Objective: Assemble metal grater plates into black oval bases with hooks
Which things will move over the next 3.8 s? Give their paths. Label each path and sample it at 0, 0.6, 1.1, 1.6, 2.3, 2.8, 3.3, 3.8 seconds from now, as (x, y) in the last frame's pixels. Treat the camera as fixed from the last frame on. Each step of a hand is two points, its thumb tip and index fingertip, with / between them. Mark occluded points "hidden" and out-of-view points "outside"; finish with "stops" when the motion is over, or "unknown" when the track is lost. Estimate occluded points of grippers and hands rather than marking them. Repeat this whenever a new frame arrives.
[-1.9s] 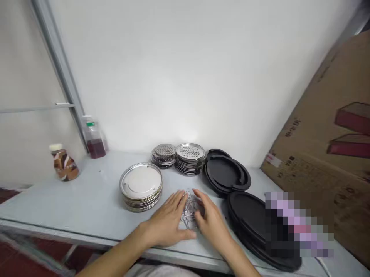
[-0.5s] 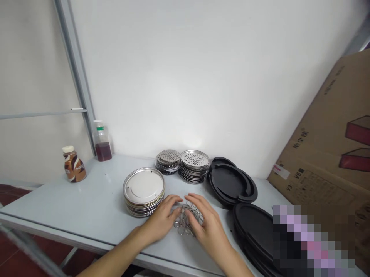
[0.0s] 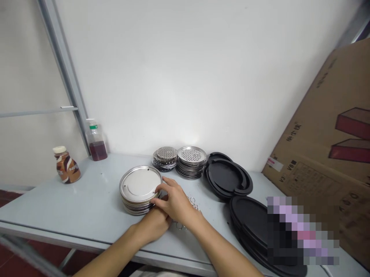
round silver metal tray: (140, 184) (159, 180) (190, 212) (187, 214) stops
left hand: (174, 213)/(187, 206) (183, 235)/(185, 203) (180, 234)/(173, 188) (178, 239)/(177, 193) (178, 237)/(177, 193) (178, 237)/(177, 193) (179, 242)/(178, 193) (177, 244)/(178, 193)
right hand: (152, 202)/(154, 193) (170, 200)/(176, 191) (204, 234)/(208, 228) (201, 236)/(204, 230) unknown

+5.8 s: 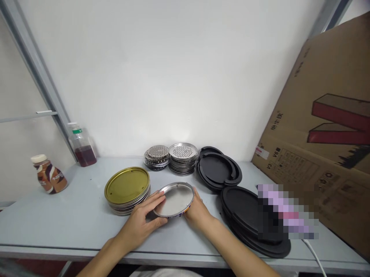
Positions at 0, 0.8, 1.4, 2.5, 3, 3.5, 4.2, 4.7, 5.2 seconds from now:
pile of small metal hooks: hidden (209, 199) (206, 209) (205, 196) stops
round silver metal tray: (173, 199) (171, 206) (170, 220) (174, 206) (175, 213) (174, 214) (178, 215) stops
left hand: (167, 218)/(167, 196) (162, 225)/(161, 202) (158, 246)/(162, 212) (168, 228)/(167, 202) (166, 237)/(169, 208) (162, 240)/(166, 211) (167, 244)/(170, 211) (169, 166)/(163, 153) (160, 156)/(157, 153)
right hand: (182, 206)/(172, 197) (188, 197)/(184, 184) (194, 197)/(178, 186) (196, 211)/(193, 195) (199, 205)/(194, 195) (202, 208)/(194, 202) (197, 206)/(192, 197) (187, 224)/(189, 195) (184, 246)/(187, 196)

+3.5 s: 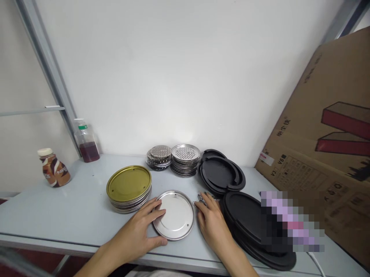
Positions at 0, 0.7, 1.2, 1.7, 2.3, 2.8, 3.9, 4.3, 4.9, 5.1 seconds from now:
round silver metal tray: (174, 215) (178, 217) (177, 217) (177, 217) (178, 216) (178, 221) stops
small spiked grater disc: (160, 152) (160, 152) (160, 151) (161, 152) (165, 154) (179, 206) (179, 211) (179, 213) (178, 220) (178, 221)
left hand: (161, 241)/(166, 211) (166, 245)/(170, 212) (171, 167)/(165, 153) (162, 156)/(159, 152) (165, 167)/(159, 158) (171, 230)/(173, 208) (168, 246)/(175, 211) (169, 244)/(175, 214) (172, 258)/(175, 216) (173, 260)/(176, 217)
right hand: (203, 211)/(194, 204) (197, 208)/(193, 199) (187, 227)/(190, 196) (183, 248)/(188, 197) (184, 245)/(190, 195) (194, 216)/(190, 202) (196, 215)/(189, 207) (197, 215)/(189, 207) (201, 219)/(184, 209) (199, 218)/(183, 209)

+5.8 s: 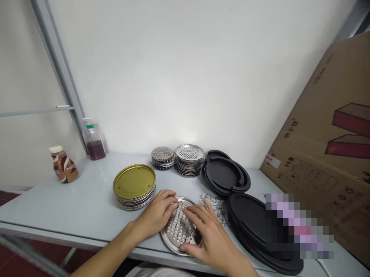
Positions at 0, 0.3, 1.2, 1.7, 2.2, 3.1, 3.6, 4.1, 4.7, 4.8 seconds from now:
round silver metal tray: (181, 226) (182, 227) (181, 220) stops
small spiked grater disc: (181, 224) (182, 225) (181, 219) stops
left hand: (176, 203)/(181, 204) (170, 203)/(180, 204) (173, 199)/(180, 198) (177, 200)/(179, 205) (177, 201)/(180, 198) (173, 199)/(177, 196) (176, 204)/(179, 195) (178, 223)/(176, 197) (175, 252)/(175, 198) unknown
right hand: (184, 248)/(181, 212) (184, 262)/(182, 209) (184, 253)/(183, 222) (184, 253)/(182, 223) (187, 241)/(185, 213) (206, 210)/(202, 212) (206, 210)/(203, 212) (204, 205)/(201, 203) (190, 162)/(189, 159) (190, 161)/(187, 162)

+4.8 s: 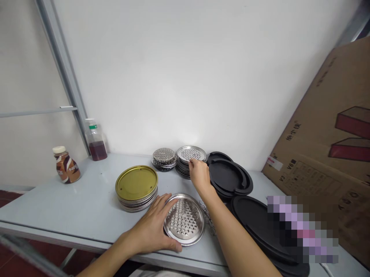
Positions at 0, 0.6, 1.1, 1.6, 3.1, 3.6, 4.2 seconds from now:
round silver metal tray: (184, 220) (183, 221) (184, 238) (184, 238) (184, 240) (184, 239) (180, 240)
small spiked grater disc: (184, 219) (184, 219) (184, 232) hidden hidden hidden hidden
perforated silver grater lid: (191, 154) (190, 162) (189, 200) (185, 211) (184, 217) stops
right hand: (192, 162)/(189, 163) (197, 176)/(194, 177) (216, 203)/(219, 222) (203, 213)/(202, 204) (193, 241)/(197, 212) (192, 244)/(196, 211) (191, 240)/(193, 209)

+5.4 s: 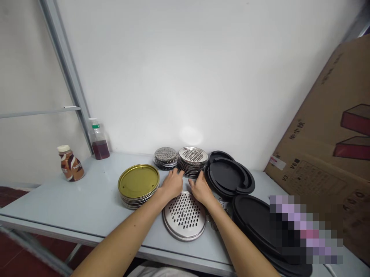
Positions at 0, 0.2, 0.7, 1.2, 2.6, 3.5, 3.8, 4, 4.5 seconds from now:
left hand: (185, 180)/(184, 173) (184, 180)/(183, 174) (186, 185)/(185, 179) (188, 193)/(186, 190) (172, 156)/(170, 154) (177, 150)/(177, 145) (183, 234)/(185, 203) (183, 243)/(184, 204) (182, 240)/(181, 203)
right hand: (191, 180)/(199, 169) (182, 212)/(186, 191) (182, 246)/(183, 212) (184, 246)/(183, 211) (184, 249)/(183, 211) (187, 244)/(187, 209) (193, 241)/(194, 208) (192, 241)/(193, 208) (216, 221)/(212, 207)

